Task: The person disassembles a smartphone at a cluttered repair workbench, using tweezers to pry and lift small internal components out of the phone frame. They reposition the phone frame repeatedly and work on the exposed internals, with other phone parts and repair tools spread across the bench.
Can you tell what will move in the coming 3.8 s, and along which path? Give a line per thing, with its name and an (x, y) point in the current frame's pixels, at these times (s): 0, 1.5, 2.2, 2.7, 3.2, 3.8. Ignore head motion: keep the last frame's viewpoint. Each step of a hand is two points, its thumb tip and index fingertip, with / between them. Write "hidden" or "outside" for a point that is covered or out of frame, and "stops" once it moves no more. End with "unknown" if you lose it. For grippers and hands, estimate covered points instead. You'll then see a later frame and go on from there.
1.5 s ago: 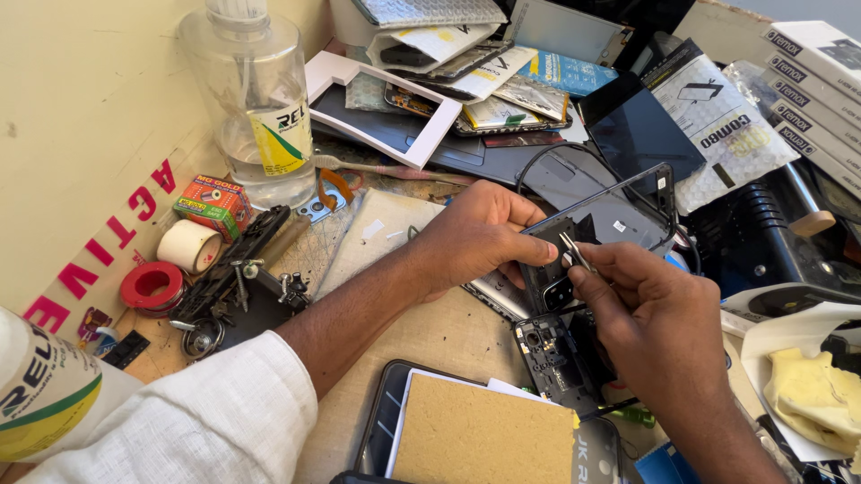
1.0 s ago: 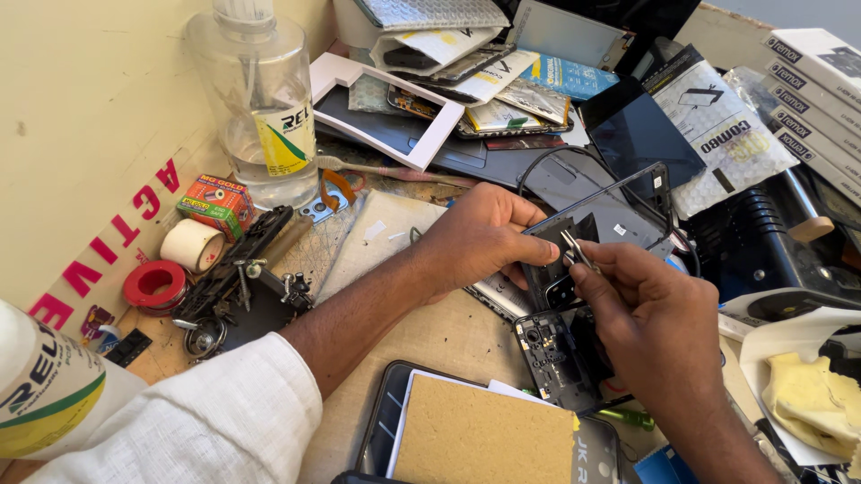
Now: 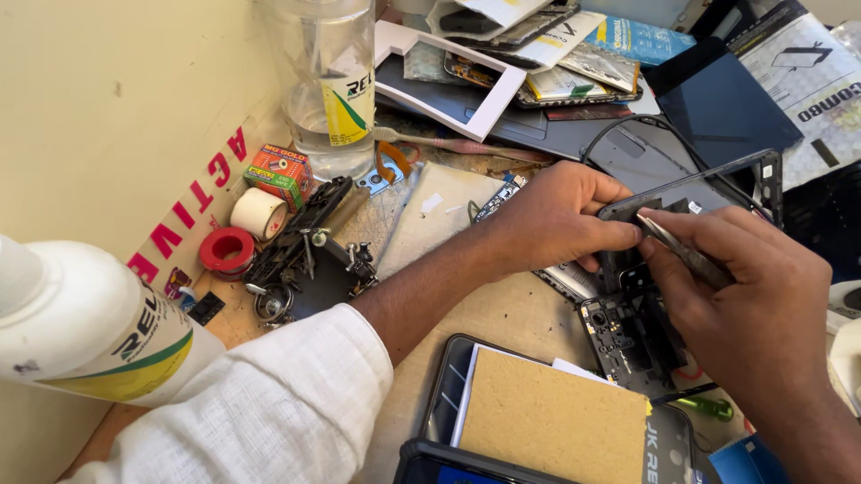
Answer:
left hand: (640, 236)/(653, 223) (638, 257)/(653, 245) (634, 258)/(653, 245) (633, 258)/(648, 245) (638, 252)/(654, 236) (636, 257)/(655, 236)
right hand: (649, 247)/(657, 213) (647, 235)/(660, 222) (647, 240)/(655, 227) (647, 244)/(660, 233) (649, 247)/(663, 232) (651, 241)/(667, 230)

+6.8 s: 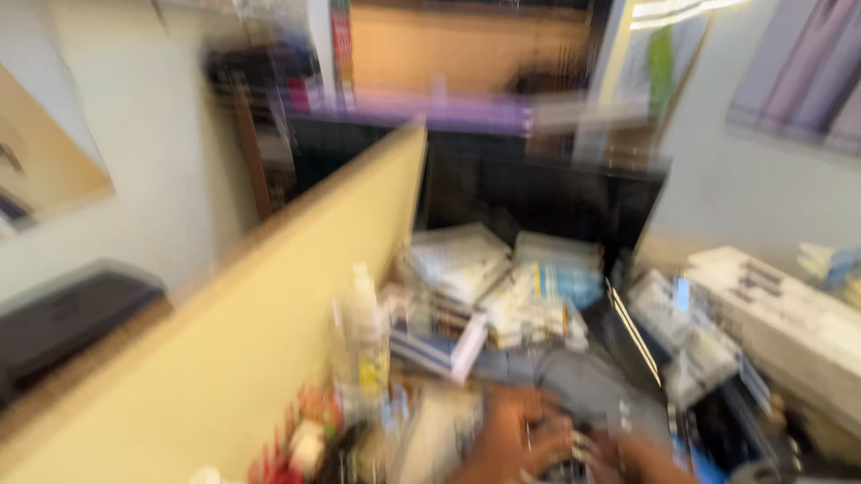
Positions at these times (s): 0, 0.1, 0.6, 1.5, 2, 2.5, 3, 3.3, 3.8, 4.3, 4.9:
metal tweezers: hidden (610, 463) (614, 459) (605, 442) (612, 435) (615, 436) (615, 442) (609, 446) (617, 452) (607, 449) (608, 444)
black phone frame with camera lens cover: hidden (583, 459) (609, 439) (600, 445) (607, 442) (614, 445) (622, 448) (623, 446) (623, 444) (617, 445) (617, 448)
left hand: (570, 436)/(562, 432) (572, 436)/(569, 432) (572, 426)/(578, 424) (564, 406)/(573, 448) (576, 445)/(597, 431) (578, 451)/(598, 431) (580, 448)/(597, 430) (581, 441)/(596, 428) stops
right hand: (589, 463)/(604, 449) (599, 478)/(614, 465) (594, 464)/(594, 431) (589, 438)/(598, 431) (600, 435)/(610, 435) (606, 437)/(617, 440) (609, 446)/(614, 441) (602, 448)/(611, 444) (610, 454)/(614, 453) (592, 443)/(589, 429) (592, 442)/(595, 431)

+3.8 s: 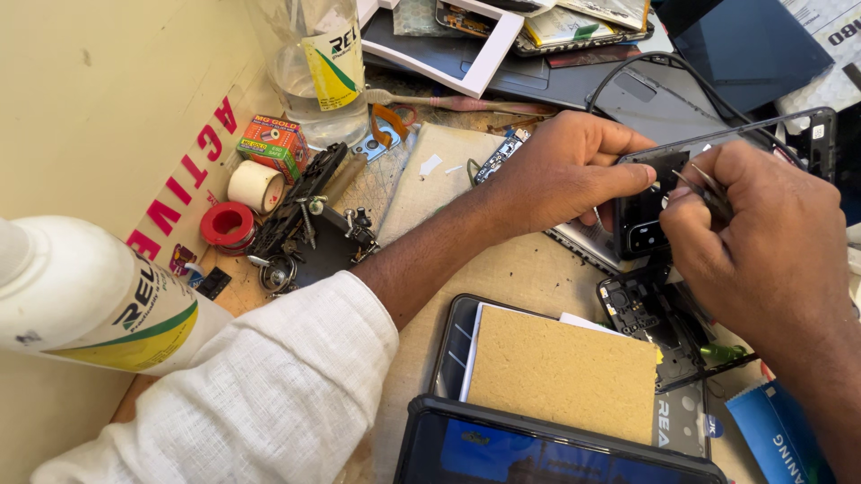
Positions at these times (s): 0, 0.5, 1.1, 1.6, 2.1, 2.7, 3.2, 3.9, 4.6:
metal tweezers: (705, 191) (703, 183) (704, 178) (697, 181) (698, 185) (702, 196) (703, 201) (680, 222) (695, 208)
black phone frame with camera lens cover: (713, 181) (703, 183) (702, 187) (699, 187) (683, 179) (685, 179) (682, 177) (683, 177) (677, 162)
left hand: (651, 178)/(666, 161) (650, 174)/(668, 164) (651, 178)/(667, 167) (648, 182)/(667, 171) (636, 175)/(656, 164) (621, 184)/(647, 159) (620, 182)/(643, 155) (614, 176)/(643, 133) (625, 166)/(645, 143)
right hand: (693, 194)/(697, 194) (679, 177)/(681, 157) (676, 177)/(686, 160) (671, 183)/(685, 168) (680, 197)/(696, 166) (692, 203)/(700, 180) (693, 208)/(704, 183) (677, 244)/(668, 214) (669, 214)/(669, 194)

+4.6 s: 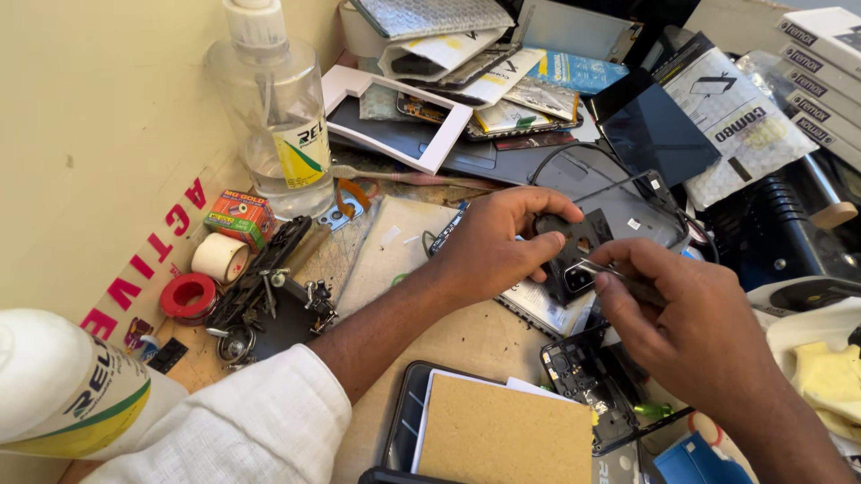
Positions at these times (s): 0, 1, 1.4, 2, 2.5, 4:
metal tweezers: (622, 280) (649, 323) (653, 320) (649, 307) (649, 303) (653, 299)
black phone frame with exposed internals: (611, 386) (611, 386) (618, 380) (623, 358) (625, 355) (631, 346)
left hand: (562, 240)/(578, 220) (540, 219)/(553, 184) (538, 229)/(556, 182) (536, 206)/(538, 150) (528, 174)/(526, 132) (436, 120)/(512, 166)
right hand: (600, 284)/(600, 266) (598, 338)/(610, 325) (620, 334)/(612, 318) (614, 319)/(616, 298) (625, 319)/(623, 297) (622, 310)/(622, 296)

